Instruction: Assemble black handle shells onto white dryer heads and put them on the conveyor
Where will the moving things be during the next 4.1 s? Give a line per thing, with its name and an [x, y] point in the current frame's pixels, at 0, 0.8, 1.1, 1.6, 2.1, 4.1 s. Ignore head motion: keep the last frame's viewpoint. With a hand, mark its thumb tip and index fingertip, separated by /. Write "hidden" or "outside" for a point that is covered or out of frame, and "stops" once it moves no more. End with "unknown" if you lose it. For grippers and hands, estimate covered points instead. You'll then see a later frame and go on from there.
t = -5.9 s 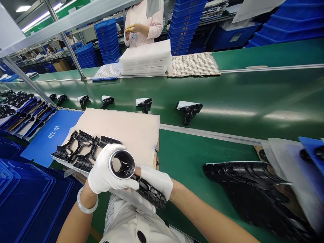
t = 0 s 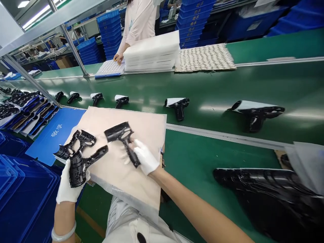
black and white dryer shell half: [82, 167] [109, 168] [110, 164] [122, 174] [128, 161] [145, 169]
black and white dryer shell half: [122, 136] [116, 163] [116, 161] [128, 165] [133, 156] [146, 183]
left hand: [70, 160]/[79, 162] [107, 154]/[117, 151] [108, 151]/[119, 151] [136, 186]/[120, 141] [130, 170]/[112, 143] [138, 187]/[116, 147]
right hand: [127, 145]/[121, 144] [129, 157]/[130, 165] [127, 156]/[127, 156] [135, 168]/[130, 186] [149, 158]/[133, 179] unknown

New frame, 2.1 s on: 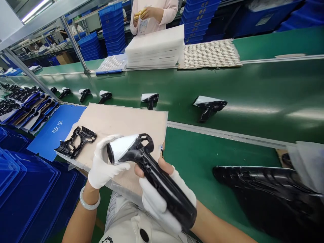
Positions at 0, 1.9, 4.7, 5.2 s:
black and white dryer shell half: [129, 155] hidden [190, 99] [140, 102]
black and white dryer shell half: [135, 150] hidden [191, 101] [141, 104]
black and white dryer shell half: [66, 147] [66, 147] [66, 147] [59, 152]
left hand: [130, 165]/[114, 138] [138, 181]/[117, 142] [61, 150]/[53, 151] unknown

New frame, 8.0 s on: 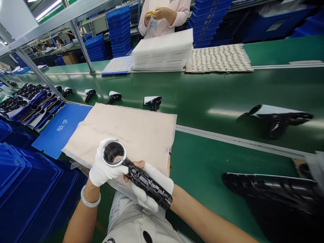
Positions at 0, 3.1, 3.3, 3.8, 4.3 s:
black and white dryer shell half: [119, 165] outside stops
black and white dryer shell half: [125, 159] outside stops

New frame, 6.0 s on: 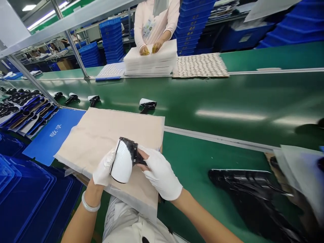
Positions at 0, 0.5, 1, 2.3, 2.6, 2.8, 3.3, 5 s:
black and white dryer shell half: [122, 155] [124, 161] [133, 181] [145, 159] [145, 160] [148, 159] [145, 166] [141, 176]
black and white dryer shell half: [126, 161] [129, 162] [136, 174] [141, 168] [139, 169] [137, 170] [135, 178] [142, 174]
left hand: [115, 151]/[115, 146] [115, 156]/[127, 146] [145, 191]/[131, 152] [125, 158]/[124, 145] [139, 172]/[126, 146] [152, 182]/[128, 146] [155, 192]/[128, 145] [130, 156]/[127, 143]
right hand: [138, 159]/[133, 147] [134, 162]/[133, 156] unknown

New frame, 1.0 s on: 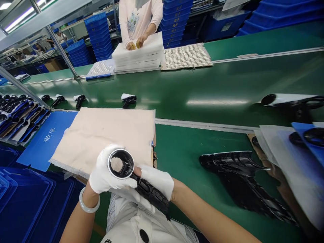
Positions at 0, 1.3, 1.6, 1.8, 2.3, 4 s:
black and white dryer shell half: [125, 175] [136, 153] [136, 154] [137, 153] [136, 160] [133, 170]
black and white dryer shell half: [132, 169] [136, 162] [134, 164] [132, 165] [131, 173] [137, 168]
left hand: [137, 184]/[122, 148] [116, 155]/[115, 142] [129, 166]/[116, 142] [142, 174]/[118, 143] [145, 183]/[118, 142] [120, 152]/[119, 140]

